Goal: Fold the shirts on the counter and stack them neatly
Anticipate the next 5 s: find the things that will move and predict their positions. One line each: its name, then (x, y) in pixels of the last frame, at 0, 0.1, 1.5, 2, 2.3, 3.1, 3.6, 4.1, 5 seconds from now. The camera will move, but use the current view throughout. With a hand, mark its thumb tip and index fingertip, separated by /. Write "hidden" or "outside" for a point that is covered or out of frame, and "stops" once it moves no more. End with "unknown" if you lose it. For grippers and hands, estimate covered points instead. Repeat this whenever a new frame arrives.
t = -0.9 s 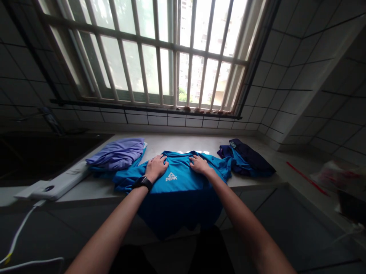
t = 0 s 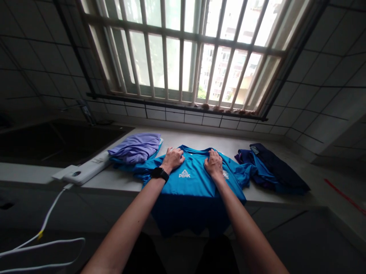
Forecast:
left hand: (183, 156)/(183, 157) (182, 157)/(183, 158) (133, 157)/(133, 155) (140, 169)/(133, 169) (126, 161)/(125, 162) (121, 163)/(120, 158) (126, 159)/(131, 151) (184, 163)/(179, 156) (183, 162)/(181, 157)
right hand: (207, 159)/(207, 153) (208, 159)/(207, 153) (208, 159)/(208, 159) (208, 159)/(208, 159) (208, 159)/(208, 159) (209, 159)/(208, 159) (208, 159)/(208, 158) (209, 159)/(210, 156) (204, 161)/(216, 160)

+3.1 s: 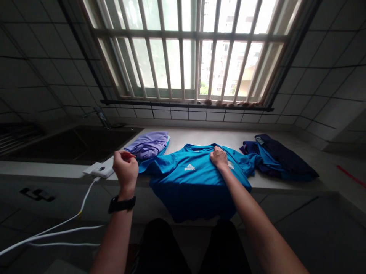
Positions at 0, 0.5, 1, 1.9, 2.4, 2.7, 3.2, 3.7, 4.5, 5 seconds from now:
left hand: (136, 158)/(135, 153) (140, 153)/(143, 147) (191, 156)/(186, 150) (190, 155)/(188, 151) stops
right hand: (214, 152)/(213, 151) (214, 152)/(213, 151) (215, 151)/(215, 149) (210, 153)/(221, 153) (209, 153)/(223, 152) (210, 153)/(223, 152) (207, 153)/(218, 152) (208, 153)/(219, 151) (237, 149)/(237, 148) (246, 156)/(243, 156)

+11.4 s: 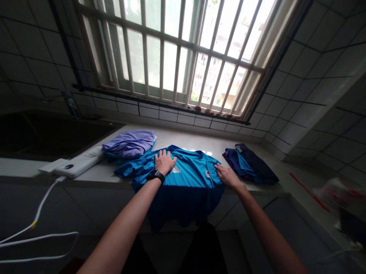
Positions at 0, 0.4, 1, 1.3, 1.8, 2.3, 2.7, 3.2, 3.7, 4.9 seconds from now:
right hand: (216, 171)/(213, 166) (215, 162)/(211, 156) (204, 161)/(203, 156) stops

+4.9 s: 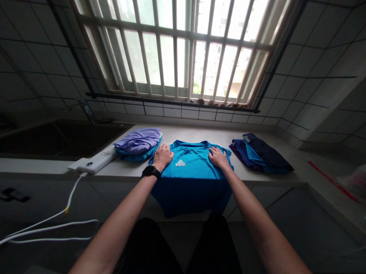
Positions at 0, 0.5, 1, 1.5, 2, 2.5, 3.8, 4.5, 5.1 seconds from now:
teal sports T-shirt with white logo: (191, 177) (191, 176) (191, 176) (191, 177) (189, 176) (192, 157) (192, 163) (191, 167) (191, 163)
left hand: (170, 152)/(169, 150) (170, 152)/(170, 150) (170, 152)/(170, 150) (170, 152)/(169, 150) (166, 154)/(167, 154) (168, 120)/(170, 119) (158, 163)/(162, 163) (159, 160)/(161, 155) (179, 166)/(173, 172)
right hand: (209, 153)/(208, 149) (209, 153)/(208, 148) (209, 153)/(208, 148) (214, 149)/(214, 144) (216, 157)/(216, 155) (219, 133)/(218, 131) (233, 173)/(225, 165) (228, 169)/(228, 163) (218, 147)/(213, 144)

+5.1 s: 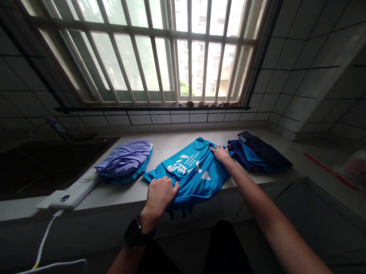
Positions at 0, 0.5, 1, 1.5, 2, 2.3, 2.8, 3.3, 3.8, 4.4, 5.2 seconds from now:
teal sports T-shirt with white logo: (188, 173) (194, 173) (197, 172) (197, 178) (199, 167) (200, 165) (200, 165) (199, 163) (201, 162) (199, 171) (198, 162)
left hand: (176, 180)/(170, 187) (171, 181)/(170, 173) (164, 199)/(176, 187) (162, 200)/(168, 191) (180, 154)/(175, 147) (176, 165)/(178, 162) (175, 165)/(178, 161) (179, 166)/(180, 161) (178, 166)/(178, 168) (184, 192)/(185, 172) (181, 157)/(173, 146)
right hand: (215, 151)/(209, 148) (200, 165)/(203, 156) (205, 212)/(198, 193) (226, 197)/(215, 185) (210, 160)/(207, 151) (196, 186)/(197, 183) (193, 176)/(189, 178) (199, 155)/(196, 149) (203, 159)/(205, 151) (202, 203)/(195, 183) (218, 151)/(221, 147)

